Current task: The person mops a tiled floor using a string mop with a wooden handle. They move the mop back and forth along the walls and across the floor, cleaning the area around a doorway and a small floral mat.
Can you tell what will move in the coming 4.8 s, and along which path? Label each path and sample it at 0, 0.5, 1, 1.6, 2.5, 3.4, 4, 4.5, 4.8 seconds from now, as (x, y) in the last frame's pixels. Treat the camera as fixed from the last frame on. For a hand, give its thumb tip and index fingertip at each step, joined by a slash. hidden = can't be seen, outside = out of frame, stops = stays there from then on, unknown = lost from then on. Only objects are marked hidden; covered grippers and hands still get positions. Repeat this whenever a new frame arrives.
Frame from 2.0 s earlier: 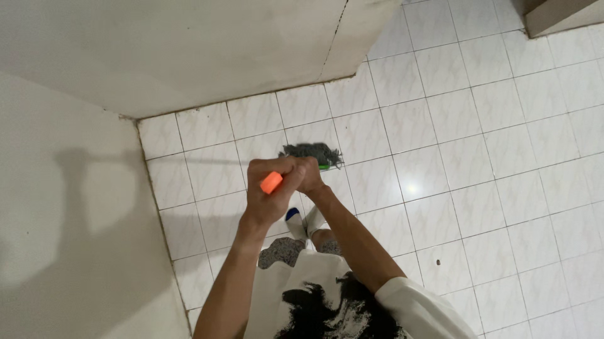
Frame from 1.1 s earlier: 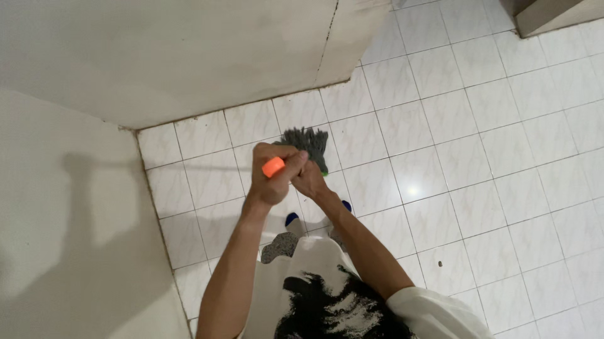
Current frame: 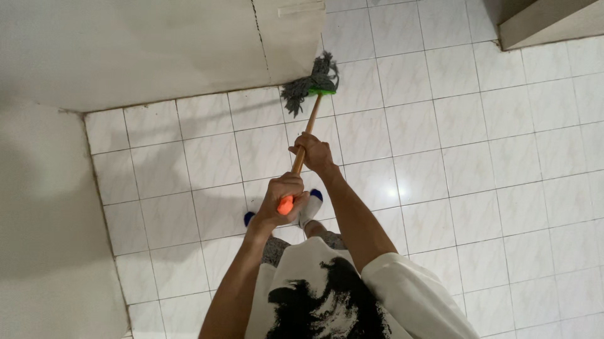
gray string mop with wooden handle: (320, 93) (317, 157) (331, 199) (393, 97) (430, 148) (446, 92) (475, 78) (495, 128) (490, 100)
left hand: (304, 196)/(291, 201) (283, 188)/(264, 205) (312, 154)/(295, 176) (407, 159)/(389, 172) (423, 169)/(406, 195) (451, 185)/(435, 195) (493, 128)/(477, 153) (536, 102)/(520, 133) (555, 138)/(531, 156)
right hand: (289, 148)/(298, 147) (273, 169)/(285, 176) (292, 182)/(298, 184) (353, 128)/(363, 139) (368, 163)/(378, 168) (390, 140)/(398, 149) (401, 130)/(415, 134) (421, 141)/(425, 144) (429, 126)/(441, 134)

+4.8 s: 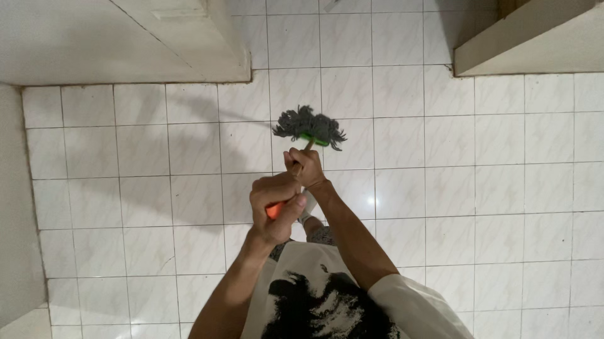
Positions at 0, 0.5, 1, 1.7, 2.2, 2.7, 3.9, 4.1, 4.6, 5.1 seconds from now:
gray string mop with wooden handle: (312, 139) (324, 95) (266, 172) (279, 141) (384, 54) (340, 84) outside outside outside outside
left hand: (301, 196)/(285, 209) (290, 206)/(285, 209) (176, 185)/(166, 205) (224, 162)/(202, 177) (328, 143)/(319, 151) (292, 112)/(282, 134) (331, 51)/(315, 62) (368, 34)/(359, 36) outside outside
right hand: (288, 153)/(297, 163) (291, 160)/(293, 154) (226, 178)/(230, 171) (252, 145)/(264, 153) (332, 120)/(339, 121) (293, 123)/(301, 129) (318, 61)/(327, 69) (350, 41)/(357, 42) (351, 2)/(360, 6) outside

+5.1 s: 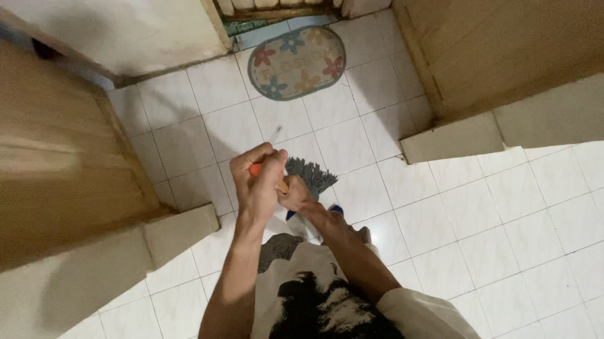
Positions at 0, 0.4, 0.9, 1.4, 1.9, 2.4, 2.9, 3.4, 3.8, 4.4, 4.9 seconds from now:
gray string mop with wooden handle: (311, 184) (341, 116) (393, 46) (346, 83) (227, 148) (191, 102) (230, 121) (271, 138) (186, 77) (148, 36) (136, 21)
left hand: (282, 155)/(269, 180) (341, 134)/(324, 149) (385, 127)/(377, 132) (312, 143)/(311, 145) (201, 185)/(197, 209) (213, 189)/(209, 202) (207, 176)/(205, 181) (176, 175)/(175, 195) (177, 143)/(168, 165) (139, 101)/(123, 118) (159, 100)/(161, 115)
right hand: (277, 189)/(282, 195) (308, 142)/(320, 148) (354, 110)/(365, 114) (303, 138)/(314, 144) (219, 183)/(237, 188) (209, 165)/(220, 164) (235, 165)/(250, 165) (245, 178)/(250, 177) (207, 138)/(224, 139) (185, 122)/(199, 118) (185, 113)/(195, 108)

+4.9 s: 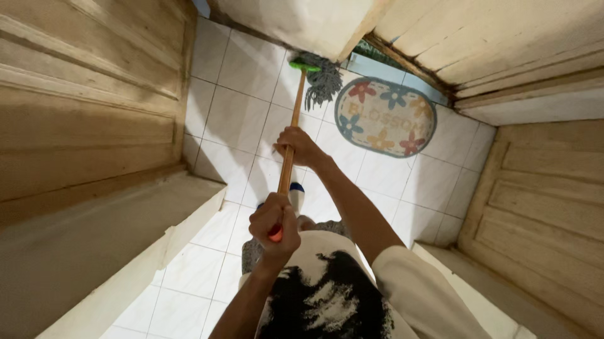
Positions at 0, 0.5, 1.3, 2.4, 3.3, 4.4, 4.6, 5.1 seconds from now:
gray string mop with wooden handle: (304, 69) (306, 165) (332, 83) (278, 148) (206, 230) (219, 111) (220, 144) (237, 290)
left hand: (287, 207)/(282, 228) (278, 187)/(268, 218) (321, 202)/(309, 218) (259, 224)/(252, 250) (147, 327)/outside (207, 230)/(201, 240) (195, 256)/(189, 266) outside
right hand: (275, 147)/(287, 150) (264, 176)/(275, 182) (301, 139)/(313, 144) (252, 173)/(270, 182) (194, 240)/(209, 243) (214, 191)/(212, 178) (205, 202)/(213, 200) (201, 273)/(202, 271)

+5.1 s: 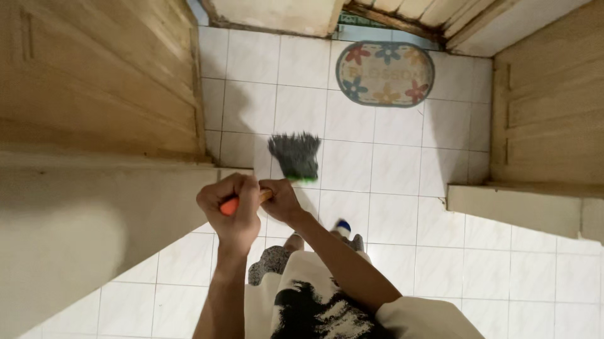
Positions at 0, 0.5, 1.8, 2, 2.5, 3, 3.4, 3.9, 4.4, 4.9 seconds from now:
gray string mop with wooden handle: (298, 175) (386, 201) (418, 297) (436, 295) (514, 222) (538, 239) (527, 308) (543, 250) (535, 209) (477, 301)
left hand: (249, 180)/(239, 209) (372, 223)/(361, 236) (454, 291)/(434, 309) (473, 312)/(452, 324) (490, 317)/(484, 320) (541, 323)/(536, 331) (589, 312)/(571, 330) outside (528, 316)/(520, 324) outside
right hand: (256, 196)/(257, 194) (332, 204)/(338, 202) (354, 250)/(357, 257) (374, 257)/(371, 257) (430, 237)/(431, 238) (445, 244)/(457, 252) (445, 270)/(442, 266) (473, 247)/(469, 252) (462, 233)/(467, 239) (401, 278)/(401, 279)

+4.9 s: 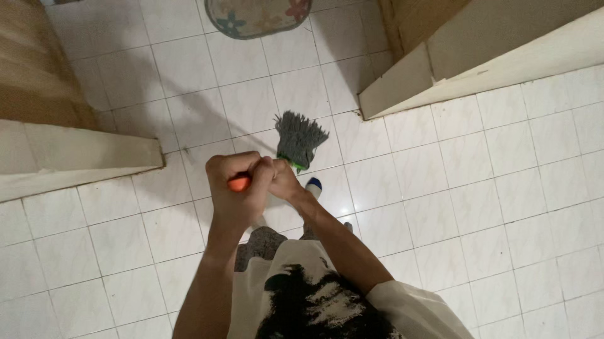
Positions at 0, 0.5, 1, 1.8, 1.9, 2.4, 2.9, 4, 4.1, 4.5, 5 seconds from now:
gray string mop with wooden handle: (294, 160) (246, 196) (234, 92) (235, 194) (235, 221) (225, 338) outside outside outside outside (110, 258)
left hand: (263, 164)/(248, 186) (180, 193)/(175, 215) (237, 215)/(226, 221) (204, 271)/(198, 288) (198, 295)/(198, 311) outside outside outside outside outside outside
right hand: (255, 175)/(258, 177) (219, 196)/(227, 194) (242, 158)/(246, 155) (223, 213)/(235, 216) (218, 231)/(233, 234) (198, 311)/(204, 313) (159, 319)/(169, 317) outside outside outside (146, 280)/(155, 283)

